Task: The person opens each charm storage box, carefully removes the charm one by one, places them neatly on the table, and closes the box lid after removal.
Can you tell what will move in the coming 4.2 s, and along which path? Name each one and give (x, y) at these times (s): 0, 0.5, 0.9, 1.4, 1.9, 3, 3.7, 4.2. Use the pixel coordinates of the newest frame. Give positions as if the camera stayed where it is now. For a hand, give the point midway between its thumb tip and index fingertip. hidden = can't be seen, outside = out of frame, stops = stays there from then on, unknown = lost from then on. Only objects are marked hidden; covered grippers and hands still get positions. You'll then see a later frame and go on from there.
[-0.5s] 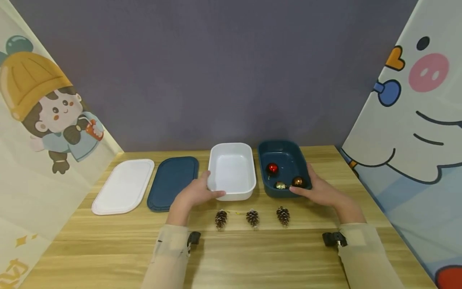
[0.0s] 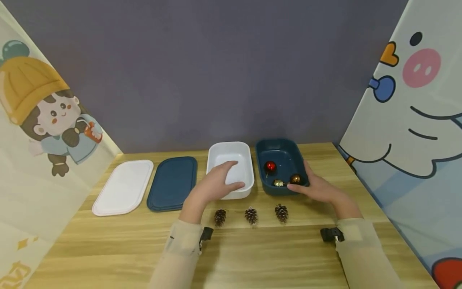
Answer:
gold ball ornament: (278, 184) (278, 184) (280, 183) (281, 181) (284, 170) (242, 189) (216, 227) (215, 243)
left hand: (242, 173) (285, 180) (284, 185) (285, 183) (290, 170) (244, 187) (222, 230) (219, 251)

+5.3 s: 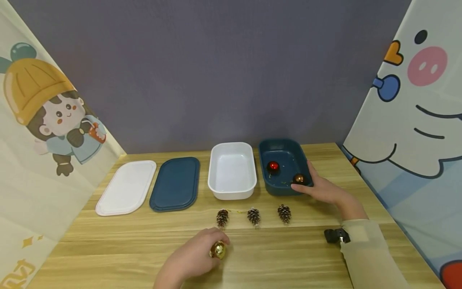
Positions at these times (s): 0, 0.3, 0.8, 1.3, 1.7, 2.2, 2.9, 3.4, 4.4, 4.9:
left hand: (225, 259) (226, 258) (223, 258) (226, 259) (219, 262) (227, 261) (229, 250) (229, 232) (287, 164) (278, 171)

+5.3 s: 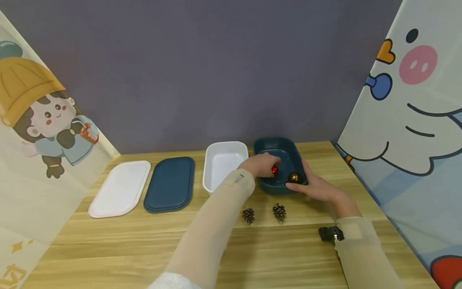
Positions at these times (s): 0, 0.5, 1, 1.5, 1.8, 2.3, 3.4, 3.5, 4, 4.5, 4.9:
red ball ornament: (274, 170) (277, 164) (274, 163) (273, 165) (272, 169) (264, 174) (252, 218) (253, 224) (248, 237) (249, 247) (250, 248)
left hand: (280, 172) (282, 169) (280, 166) (282, 165) (281, 170) (273, 178) (258, 223) (258, 228) (255, 244) (255, 256) (257, 257)

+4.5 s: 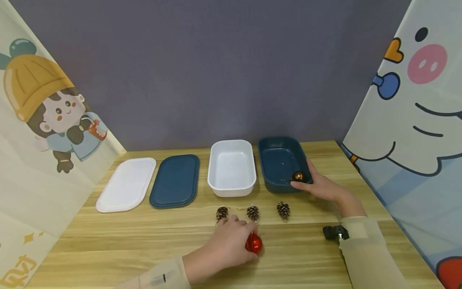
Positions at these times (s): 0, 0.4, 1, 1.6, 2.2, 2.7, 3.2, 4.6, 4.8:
left hand: (260, 253) (261, 254) (264, 247) (264, 249) (265, 242) (278, 187) (299, 173) (304, 179) (304, 179)

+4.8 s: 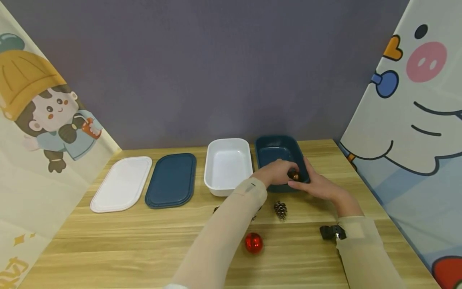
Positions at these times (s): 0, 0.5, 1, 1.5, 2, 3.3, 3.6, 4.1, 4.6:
bronze ball ornament: (293, 174) (293, 170) (296, 164) (297, 162) (298, 168) (291, 204) (288, 211) (289, 213) (288, 217)
left hand: (301, 178) (301, 173) (303, 167) (306, 164) (310, 170) (299, 207) (297, 217) (300, 217) (296, 221)

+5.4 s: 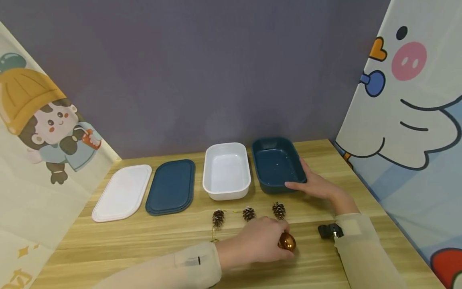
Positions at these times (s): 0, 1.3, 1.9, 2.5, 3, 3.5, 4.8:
left hand: (295, 251) (296, 240) (297, 241) (296, 245) (292, 249) (296, 247) (248, 186)

